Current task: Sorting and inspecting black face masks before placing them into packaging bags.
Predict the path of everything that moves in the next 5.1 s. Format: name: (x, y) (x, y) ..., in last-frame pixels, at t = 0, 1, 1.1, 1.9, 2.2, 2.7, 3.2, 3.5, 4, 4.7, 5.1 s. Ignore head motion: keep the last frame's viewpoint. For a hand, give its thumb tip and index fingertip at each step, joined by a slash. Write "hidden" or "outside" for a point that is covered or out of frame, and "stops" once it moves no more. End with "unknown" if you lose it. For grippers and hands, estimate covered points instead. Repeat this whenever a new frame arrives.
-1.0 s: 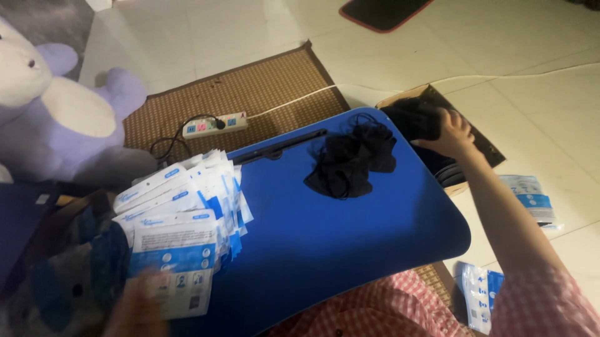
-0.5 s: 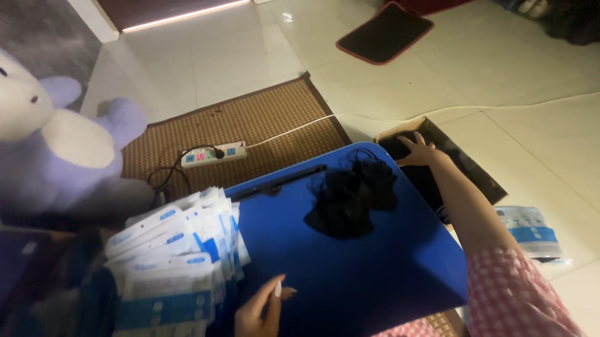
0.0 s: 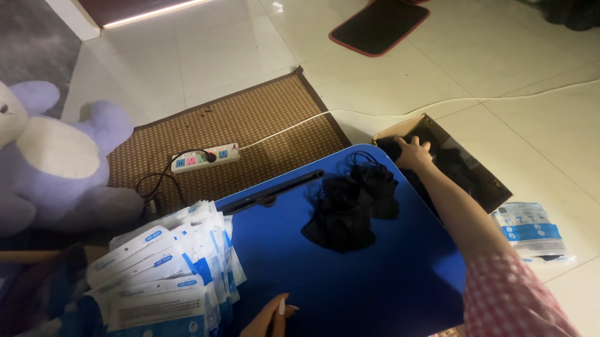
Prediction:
bunch of black face masks: (394, 149) (445, 154) (388, 198) (316, 282) (314, 286) (291, 323) (282, 330) stops
black folded face mask: hidden hidden hidden hidden hidden hidden (306, 184) (298, 204) (235, 238) (236, 239) (234, 246)
black folded face mask: hidden hidden hidden hidden hidden hidden hidden hidden hidden (315, 260) (327, 235)
left hand: (283, 310)/(288, 292) (292, 307)/(299, 291) (293, 287)/(299, 271) (271, 252)/(265, 235) (299, 266)/(288, 237) (264, 253)/(267, 247) (240, 252)/(238, 235) (264, 267)/(272, 256) (220, 248)/(232, 233) (222, 256)/(230, 241) (219, 256)/(226, 239)
right hand: (388, 163)/(395, 138) (453, 140)/(447, 117) (408, 168)/(398, 151) (337, 183)/(333, 170) (329, 202)/(323, 187) (299, 276)/(283, 235) (321, 200)/(316, 201) (318, 214)/(321, 200) (294, 284)/(277, 256) (310, 265)/(291, 229) (329, 204)/(329, 195)

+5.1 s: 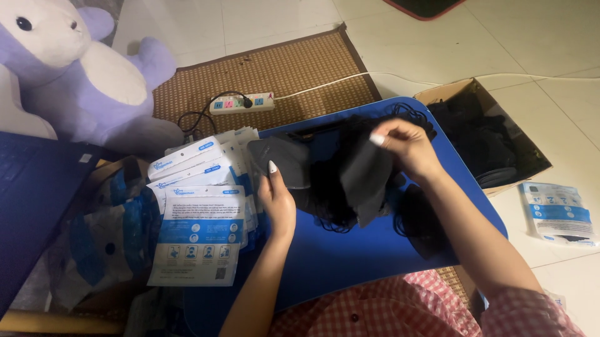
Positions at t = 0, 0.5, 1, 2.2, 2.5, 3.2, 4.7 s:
black folded face mask: (282, 161) (286, 162) (292, 163) (312, 165) (308, 175) (288, 182) (294, 186)
black folded face mask: (366, 168) (358, 127) (363, 118) (333, 138) (325, 147) (277, 156) (285, 157)
black folded face mask: hidden (372, 199) (372, 199) (372, 199) (372, 199) (372, 199) (369, 185)
left hand: (269, 166)/(275, 155) (273, 169)/(281, 160) (279, 175)/(287, 170) (302, 171)/(306, 157) (296, 171)/(303, 163) (266, 160)/(271, 157) (276, 164)/(277, 157)
right hand: (374, 139)/(374, 131) (397, 127)/(392, 112) (373, 149)/(379, 116) (358, 152)/(342, 137) (352, 150)/(337, 143) (363, 166)/(352, 150) (382, 144)/(387, 143)

